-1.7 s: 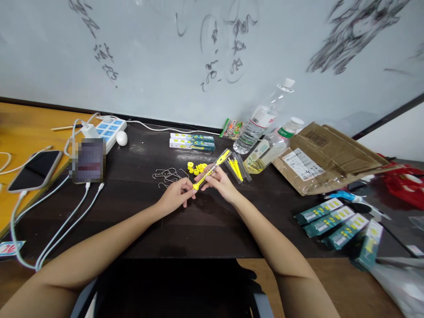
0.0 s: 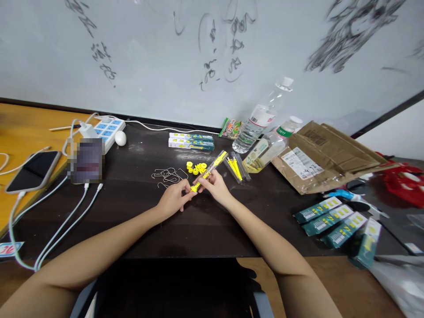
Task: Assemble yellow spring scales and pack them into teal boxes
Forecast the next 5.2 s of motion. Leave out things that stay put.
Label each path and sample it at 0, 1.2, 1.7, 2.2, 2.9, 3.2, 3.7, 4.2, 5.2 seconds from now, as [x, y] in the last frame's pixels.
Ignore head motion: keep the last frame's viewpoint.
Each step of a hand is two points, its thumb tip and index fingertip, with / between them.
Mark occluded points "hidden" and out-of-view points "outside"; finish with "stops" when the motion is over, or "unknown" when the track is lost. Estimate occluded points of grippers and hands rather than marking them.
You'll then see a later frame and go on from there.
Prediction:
yellow spring scale with clear tube: [209, 170] [209, 171] [213, 168] [210, 170] [212, 169] [208, 165] [194, 156] [195, 158] [194, 163]
left hand: [196, 193]/[189, 194] [192, 194]/[197, 187] [193, 191]/[196, 175] [190, 190]/[197, 182] [193, 186]/[196, 186] [187, 176]/[189, 178] [173, 165]/[176, 172] [170, 165]/[175, 168] [168, 164]/[173, 170]
right hand: [199, 180]/[201, 174] [203, 176]/[203, 173] [204, 175]/[203, 173] [200, 177]/[199, 176] [197, 180]/[197, 177] [201, 181]/[200, 173] [217, 170]/[215, 168] [213, 173]/[210, 171] [214, 178]/[213, 177]

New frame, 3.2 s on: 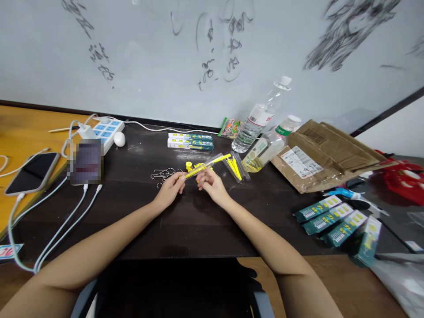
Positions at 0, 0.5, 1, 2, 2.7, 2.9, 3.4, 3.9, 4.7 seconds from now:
yellow spring scale with clear tube: [207, 165] [193, 156] [194, 158] [193, 163] [194, 166] stops
left hand: [186, 177]/[188, 178] [172, 165]/[175, 172] [169, 165]/[174, 168] [167, 165]/[172, 171] [169, 166]/[172, 173] [171, 167]/[173, 176] stops
right hand: [200, 181]/[199, 173] [216, 170]/[214, 168] [212, 172]/[209, 171] [213, 178]/[212, 176] [222, 161]/[224, 163] [220, 162]/[221, 161] [221, 161]/[222, 162] [220, 161]/[222, 161] [214, 167]/[219, 166]

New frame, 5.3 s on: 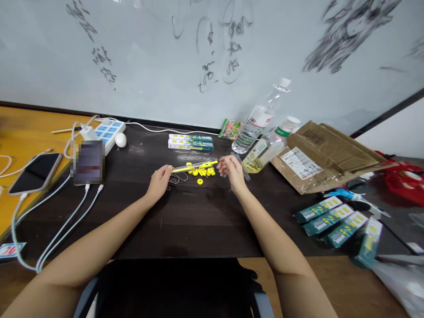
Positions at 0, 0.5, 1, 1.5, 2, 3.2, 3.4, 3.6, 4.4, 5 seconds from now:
yellow plastic adjusting plug: [212, 172] [212, 170] [220, 160] [217, 162] [215, 162] [213, 167] stops
right hand: [223, 160]/[220, 163] [212, 171]/[213, 168] [223, 160]/[224, 160] [220, 162]/[221, 161] [218, 163]/[219, 162] [218, 163]/[219, 166] [218, 163]/[219, 163] [218, 164]/[218, 162] [217, 166]/[218, 165] [217, 164]/[216, 166]

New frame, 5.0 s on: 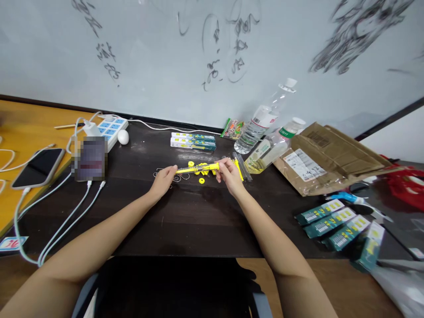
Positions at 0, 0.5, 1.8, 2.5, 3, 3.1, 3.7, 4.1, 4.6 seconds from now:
yellow spring scale with clear tube: [197, 169] [201, 171] [195, 172] [189, 159] [193, 164] [193, 164] [192, 161] [191, 162] [197, 171]
yellow plastic adjusting plug: [215, 166] [218, 165] [212, 169] [207, 150] [212, 158] [212, 158] [210, 153] [209, 154] [216, 168]
left hand: [177, 167]/[173, 177] [187, 177]/[184, 182] [185, 174]/[187, 172] [179, 165]/[179, 165] [182, 169]/[183, 168] [182, 169]/[183, 168] [180, 167]/[181, 167] [180, 167]/[181, 166] [185, 173]/[185, 173]
right hand: [220, 163]/[218, 165] [224, 160]/[221, 165] [218, 165]/[217, 169] [216, 170]/[213, 170] [206, 176]/[204, 173] [203, 179]/[203, 175] [191, 172]/[195, 166] [195, 169]/[197, 167] [223, 168]/[224, 166]

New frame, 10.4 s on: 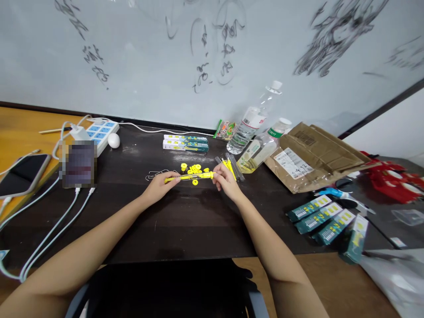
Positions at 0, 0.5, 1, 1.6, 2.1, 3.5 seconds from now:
yellow spring scale with clear tube: [189, 177] [190, 178] [190, 178] [190, 176] [190, 177] [168, 174]
yellow plastic end cap: [212, 175] [212, 177] [213, 177] [212, 174] [212, 172] [170, 167]
left hand: [180, 179]/[181, 179] [180, 180]/[181, 179] [180, 180]/[181, 179] [180, 178]/[181, 179] [180, 180]/[181, 182] [171, 180]/[169, 165]
right hand: [214, 171]/[215, 176] [214, 171]/[216, 181] [215, 169]/[217, 182] [213, 172]/[212, 172] [210, 174]/[209, 171] [165, 170]/[165, 168]

